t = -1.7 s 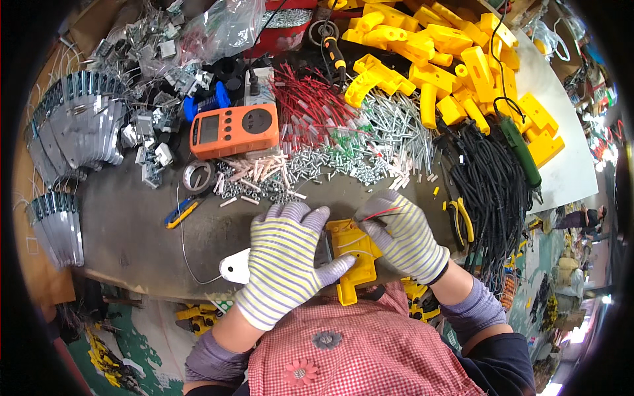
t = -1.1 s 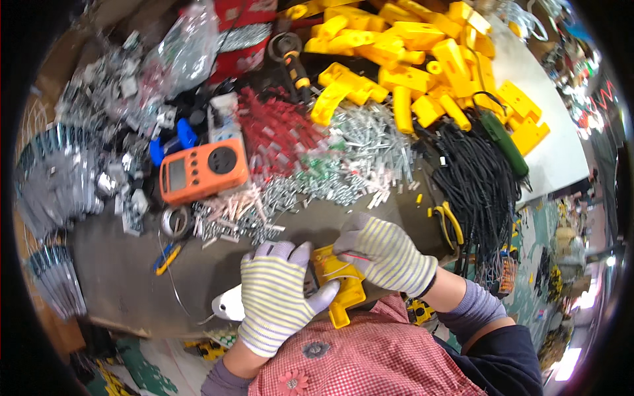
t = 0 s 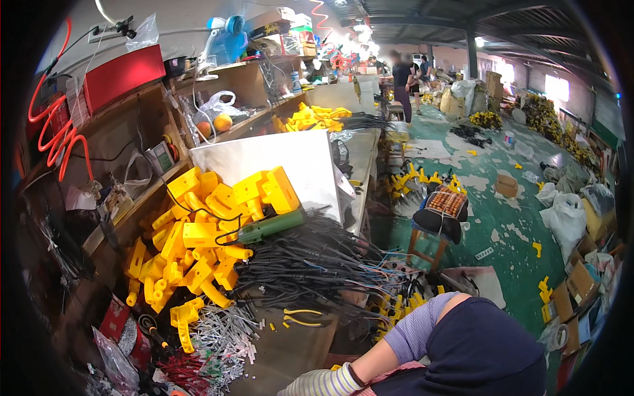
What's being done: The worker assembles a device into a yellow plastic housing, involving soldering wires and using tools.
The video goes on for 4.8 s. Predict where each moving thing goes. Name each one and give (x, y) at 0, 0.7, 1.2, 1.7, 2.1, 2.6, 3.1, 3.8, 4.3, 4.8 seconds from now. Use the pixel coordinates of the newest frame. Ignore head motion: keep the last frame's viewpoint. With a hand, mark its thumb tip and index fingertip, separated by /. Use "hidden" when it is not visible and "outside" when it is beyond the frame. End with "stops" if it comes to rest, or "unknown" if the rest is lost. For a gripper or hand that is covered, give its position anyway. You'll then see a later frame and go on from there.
yellow plastic housing with metal plate and wires: (337, 367) (338, 367) (336, 371) (291, 375) (290, 386) outside outside outside outside outside
right hand: outside outside outside outside outside/(252, 395) outside outside outside/(251, 395) outside outside

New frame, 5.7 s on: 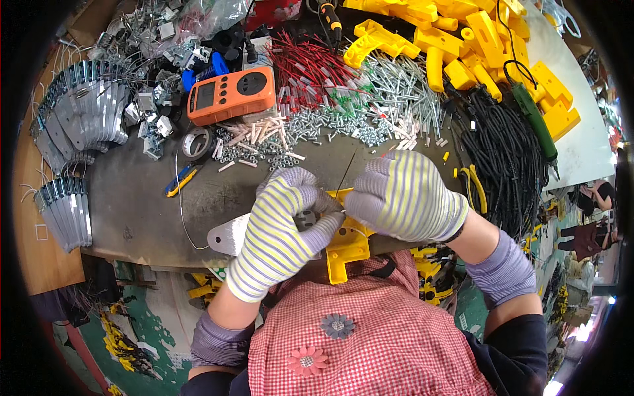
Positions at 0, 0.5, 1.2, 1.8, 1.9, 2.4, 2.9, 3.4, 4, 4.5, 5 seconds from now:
yellow plastic housing with metal plate and wires: (346, 236) (349, 234) (349, 232) (347, 233) (349, 233) (349, 228) (349, 228) (346, 233) (350, 225) (341, 228) (331, 238)
black power cord: hidden hidden hidden hidden hidden hidden hidden hidden hidden (536, 144) (430, 145)
small white insulating sleeve: hidden hidden hidden hidden hidden hidden (367, 204) (342, 215) hidden hidden hidden
left hand: (335, 220)/(328, 209) (336, 223)/(332, 214) (342, 224)/(337, 218) (331, 228)/(329, 219) (335, 231)/(331, 220) (333, 224)/(329, 215) (332, 225)/(328, 213) (332, 226)/(331, 212) (317, 231)/(316, 201) (299, 280)/(281, 207) (264, 239)/(260, 199)
right hand: (360, 212)/(356, 197) (364, 216)/(370, 197) (362, 219)/(373, 229) (357, 226)/(361, 220) (360, 218)/(360, 214) (398, 156)/(397, 147) (374, 207)/(371, 193) (355, 217)/(352, 206) (389, 195)/(394, 181) (543, 143)/(538, 137) (431, 114)/(447, 96)

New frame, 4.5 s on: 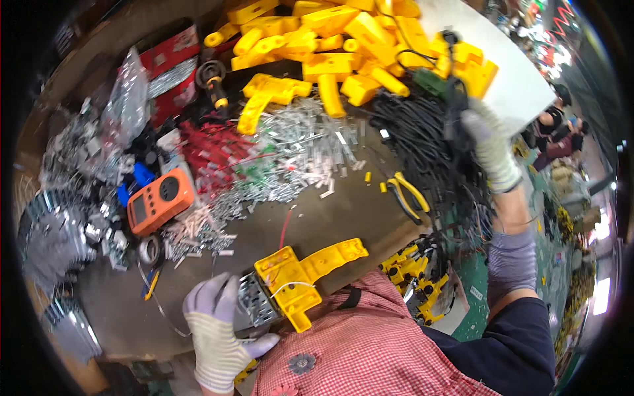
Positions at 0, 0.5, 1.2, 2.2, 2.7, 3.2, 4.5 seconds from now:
black power cord: (458, 119) (354, 169) (346, 199) (336, 196) (336, 198) (333, 200) (314, 207)
left hand: (276, 335)/(234, 283) (233, 311)/(215, 281) (194, 255)/(194, 250) (278, 289)/(276, 284) (296, 294)/(291, 286) (286, 295)/(266, 235) (266, 294)/(259, 279)
right hand: (464, 116)/(459, 110) (343, 141)/(354, 116) (361, 293)/(347, 284) (308, 278)/(297, 263) (322, 277)/(299, 252) (313, 291)/(302, 279) (280, 295)/(281, 284)

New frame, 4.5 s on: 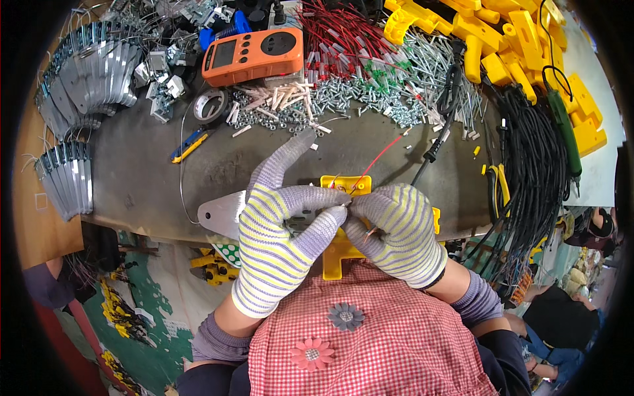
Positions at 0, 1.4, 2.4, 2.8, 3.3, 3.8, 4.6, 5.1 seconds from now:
yellow plastic housing with metal plate and wires: (344, 223) (346, 220) (346, 219) (348, 222) (347, 222) (346, 220) (354, 225) (357, 225)
left hand: (335, 214)/(338, 193) (336, 217)/(342, 204) (343, 225)/(346, 212) (349, 233)/(345, 218) (344, 227)/(342, 218) (338, 220)/(342, 211) (364, 179)/(369, 127) (380, 179)/(378, 136)
right hand: (344, 223)/(353, 211) (378, 227)/(380, 211) (388, 207)/(394, 198) (373, 248)/(382, 238) (374, 232)/(376, 219) (412, 236)/(409, 193) (382, 204)/(396, 195) (380, 215)/(396, 196)

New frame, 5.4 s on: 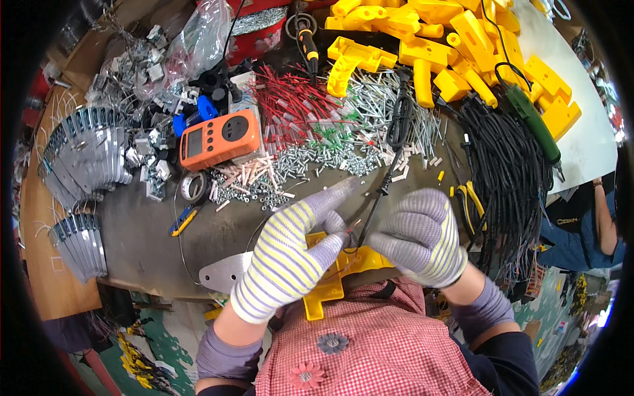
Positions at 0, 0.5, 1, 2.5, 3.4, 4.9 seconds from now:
yellow plastic housing with metal plate and wires: (323, 274) (370, 258) (366, 257) (300, 264) stops
black power cord: (388, 176) (393, 162) (386, 176) stops
black and orange soldering iron: (308, 48) (308, 48) (308, 48) (369, 23) (478, 216) (438, 217)
thin silver solder wire: (183, 259) (183, 259) (183, 259) (184, 262) (170, 222) (160, 258)
left hand: (337, 239)/(350, 186) (343, 244)/(364, 186) (344, 244)/(359, 183) (262, 222)/(254, 212) (126, 176)/(120, 159) (308, 262)/(309, 248)
right hand: (376, 253)/(375, 241) (375, 244)/(371, 241) (371, 237)/(376, 248) (348, 33)/(350, 12) (517, 181)/(495, 188) (489, 188)/(467, 188)

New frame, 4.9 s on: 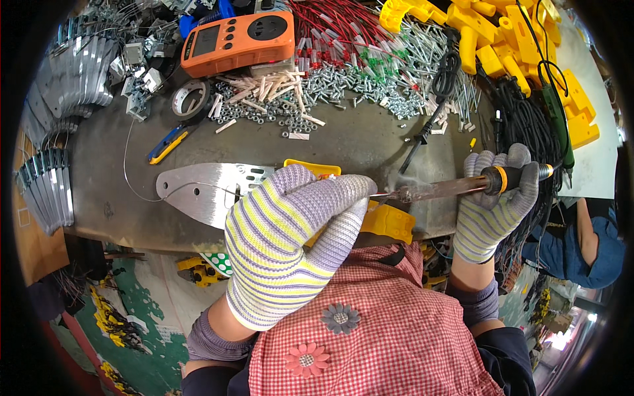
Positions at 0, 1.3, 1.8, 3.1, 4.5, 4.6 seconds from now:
black and orange soldering iron: (487, 181) (428, 140) (449, 135) (411, 116) outside outside
thin silver solder wire: (134, 190) (138, 187) (125, 187) (140, 200) (123, 172) (122, 181)
left hand: (350, 207)/(358, 189) (271, 182)/(272, 165) (252, 231)/(247, 213) (302, 236)/(310, 219) (196, 151)/(196, 139) (194, 153)/(195, 141)
right hand: (536, 166)/(517, 160) (494, 118)/(466, 120) (510, 114)/(481, 101) (441, 48)/(416, 52) outside outside

